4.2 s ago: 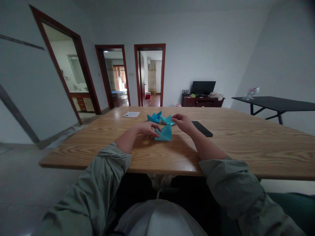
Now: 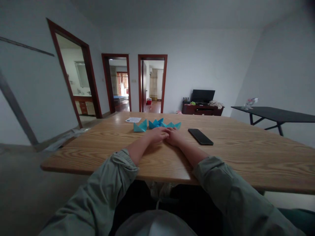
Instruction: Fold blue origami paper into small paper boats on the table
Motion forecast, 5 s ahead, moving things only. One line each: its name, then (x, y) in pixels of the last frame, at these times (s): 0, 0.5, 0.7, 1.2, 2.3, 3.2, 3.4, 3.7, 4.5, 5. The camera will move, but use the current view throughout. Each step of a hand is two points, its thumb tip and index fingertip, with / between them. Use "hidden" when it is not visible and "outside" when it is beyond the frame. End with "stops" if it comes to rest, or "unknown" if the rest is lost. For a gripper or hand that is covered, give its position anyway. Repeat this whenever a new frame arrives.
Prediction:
light turquoise paper boat: (172, 126) (174, 127) (167, 127) (163, 125) (165, 126) (165, 131) (165, 130) stops
left hand: (168, 136)/(170, 133) (157, 131)/(158, 129) (159, 131)/(156, 122) (166, 131)/(163, 125) (161, 124)/(162, 119) (167, 130)/(164, 129) (168, 131)/(164, 125) (162, 122)/(164, 123) (165, 125)/(162, 129) (163, 122)/(162, 129)
right hand: (166, 135)/(165, 132) (170, 133)/(168, 132) (170, 128)/(168, 126) (166, 129)/(166, 128) (169, 125)/(168, 126) (166, 129)/(164, 130) (166, 130)/(165, 130) (168, 126)/(169, 130) stops

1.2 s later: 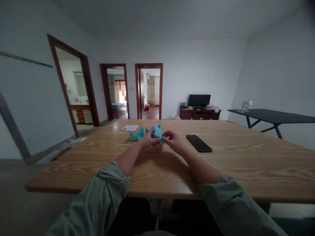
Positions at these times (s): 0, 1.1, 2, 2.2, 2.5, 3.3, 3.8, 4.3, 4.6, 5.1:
light turquoise paper boat: (158, 134) (160, 135) (161, 140) (161, 139) (162, 137) (162, 137) (161, 137) (163, 132) (159, 134) (163, 133)
left hand: (162, 139)/(160, 133) (157, 132)/(158, 127) (163, 138)/(161, 137) (164, 139)/(161, 133) (158, 130)/(161, 131) (161, 133)/(159, 137) (159, 130)/(159, 137) (160, 133)/(161, 127) (166, 138)/(163, 134) (160, 138)/(160, 129)
right hand: (162, 138)/(163, 136) (166, 133)/(165, 134) (162, 138)/(161, 138) (163, 138)/(162, 138) (165, 134)/(166, 138) (165, 134)/(166, 139) (164, 134)/(166, 140) (169, 130)/(168, 126) (164, 134)/(161, 128) (163, 138)/(163, 125)

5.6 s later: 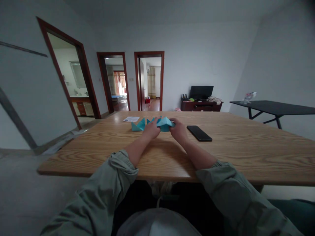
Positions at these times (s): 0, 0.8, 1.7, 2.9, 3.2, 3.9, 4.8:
light turquoise paper boat: (165, 123) (163, 124) (164, 128) (167, 124) (170, 126) (173, 125) (166, 124)
left hand: (159, 127)/(161, 118) (155, 126)/(160, 120) (163, 129)/(162, 119) (163, 121)/(166, 121) (163, 123)/(165, 121) (167, 123)/(166, 125) (160, 118)/(159, 120)
right hand: (171, 127)/(168, 120) (169, 127)/(168, 126) (164, 131)/(163, 128) (169, 126)/(166, 117) unknown

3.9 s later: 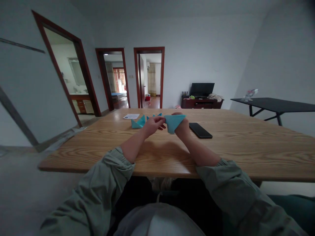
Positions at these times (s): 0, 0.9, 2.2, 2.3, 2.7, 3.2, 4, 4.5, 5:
light turquoise paper boat: (173, 122) (167, 121) (161, 130) (162, 130) (161, 130) (163, 131) (163, 119) (162, 118) (164, 115)
left hand: (167, 120)/(166, 122) (161, 115)/(159, 117) (157, 134)/(158, 132) (158, 132)/(159, 129) (156, 133)/(157, 132) (158, 132)/(157, 133) (161, 122)/(156, 112) (159, 118)/(157, 115) (164, 122)/(162, 120)
right hand: (170, 120)/(172, 117) (163, 122)/(164, 121) (168, 134)/(167, 134) stops

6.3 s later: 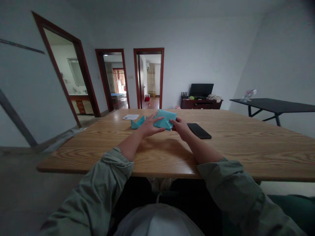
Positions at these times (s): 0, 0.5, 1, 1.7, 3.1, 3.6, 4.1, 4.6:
light turquoise paper boat: (165, 119) (165, 121) (166, 123) (160, 119) (157, 123) (156, 127) (156, 126) (158, 122)
left hand: (164, 131)/(164, 119) (163, 126)/(166, 118) (162, 123)/(163, 116) (155, 114)/(154, 112) (162, 120)/(161, 119) (162, 122)/(159, 115) (158, 121)/(156, 113) (156, 118)/(150, 107)
right hand: (169, 120)/(170, 121) (165, 122)/(163, 121) (168, 125)/(168, 126) (170, 126)/(166, 118) (164, 123)/(166, 126) (162, 128)/(164, 130) (163, 125)/(165, 129) (165, 123)/(165, 124)

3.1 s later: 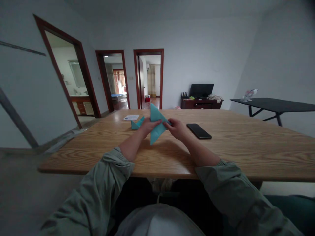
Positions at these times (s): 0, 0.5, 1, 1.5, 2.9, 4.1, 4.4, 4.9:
light turquoise paper boat: (157, 123) (156, 127) (156, 126) (158, 123) (160, 123) (162, 119) (165, 115) (166, 114)
left hand: (162, 121)/(161, 120) (162, 123)/(159, 115) (158, 122)/(156, 113) (156, 119)/(150, 107) (164, 126)/(161, 124) (161, 124)/(160, 126) (161, 123)/(159, 123) (162, 126)/(162, 125)
right hand: (164, 123)/(166, 127) (162, 128)/(165, 131) (163, 125)/(165, 129) (165, 123)/(165, 125) (167, 119)/(167, 119) (166, 121)/(167, 124) (170, 117)/(170, 121) (171, 117)/(171, 120)

